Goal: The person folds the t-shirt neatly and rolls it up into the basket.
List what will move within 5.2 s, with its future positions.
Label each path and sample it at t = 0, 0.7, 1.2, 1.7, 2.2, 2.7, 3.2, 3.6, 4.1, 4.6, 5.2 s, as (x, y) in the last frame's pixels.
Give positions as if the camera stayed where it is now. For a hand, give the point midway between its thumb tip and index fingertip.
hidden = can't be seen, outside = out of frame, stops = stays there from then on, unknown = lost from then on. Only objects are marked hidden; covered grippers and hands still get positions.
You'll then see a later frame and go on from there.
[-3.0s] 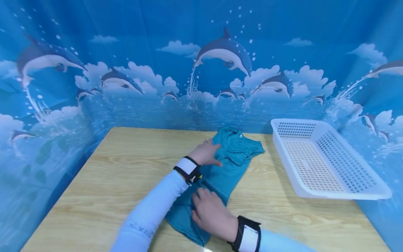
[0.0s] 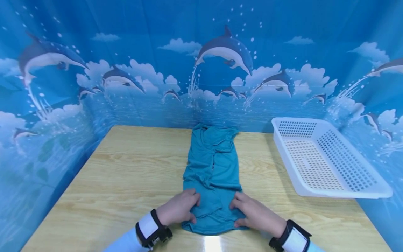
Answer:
teal t-shirt: (212, 176) (213, 178) (213, 170) (212, 169) (214, 163) (213, 158) (212, 158) (212, 158) (210, 162) (210, 165) (207, 169)
left hand: (195, 216) (194, 214) (196, 191) (197, 186) (210, 183) (213, 188) (212, 181) (213, 180) (210, 181) (204, 187) (178, 179)
right hand: (231, 220) (232, 221) (228, 196) (219, 201) (222, 195) (222, 182) (222, 179) (220, 177) (210, 190) (217, 189) (218, 191)

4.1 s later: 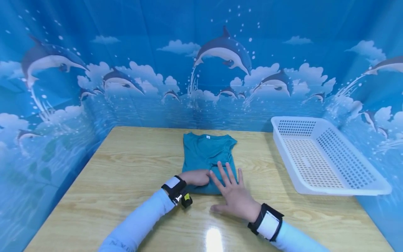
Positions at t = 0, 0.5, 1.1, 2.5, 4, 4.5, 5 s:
teal t-shirt: (210, 161) (210, 164) (207, 169) (208, 166) (209, 171) stops
left hand: (210, 180) (204, 187) (179, 179) (206, 186) (198, 183) (201, 179) (210, 181)
right hand: (210, 189) (218, 188) (219, 191) (222, 183) (214, 182) (216, 186) (215, 182)

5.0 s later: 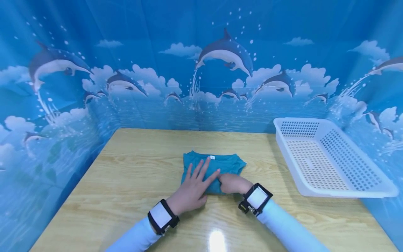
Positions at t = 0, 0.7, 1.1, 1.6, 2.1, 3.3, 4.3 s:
teal t-shirt: (213, 172) (213, 175) (214, 176) (215, 175) (212, 179) (213, 184) (215, 186)
left hand: (212, 183) (210, 187) (208, 190) (209, 180) (201, 180) (212, 188) (206, 185)

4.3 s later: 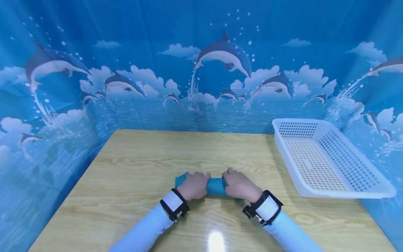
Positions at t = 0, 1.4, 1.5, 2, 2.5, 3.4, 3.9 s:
teal t-shirt: (214, 187) (213, 187) (212, 187) (208, 189) (216, 188) (326, 164) (341, 181)
left hand: (205, 186) (210, 176) (204, 178) (186, 185) (194, 185) (295, 161) (317, 178)
right hand: (224, 183) (221, 186) (224, 185) (226, 185) (238, 186) (356, 163) (375, 180)

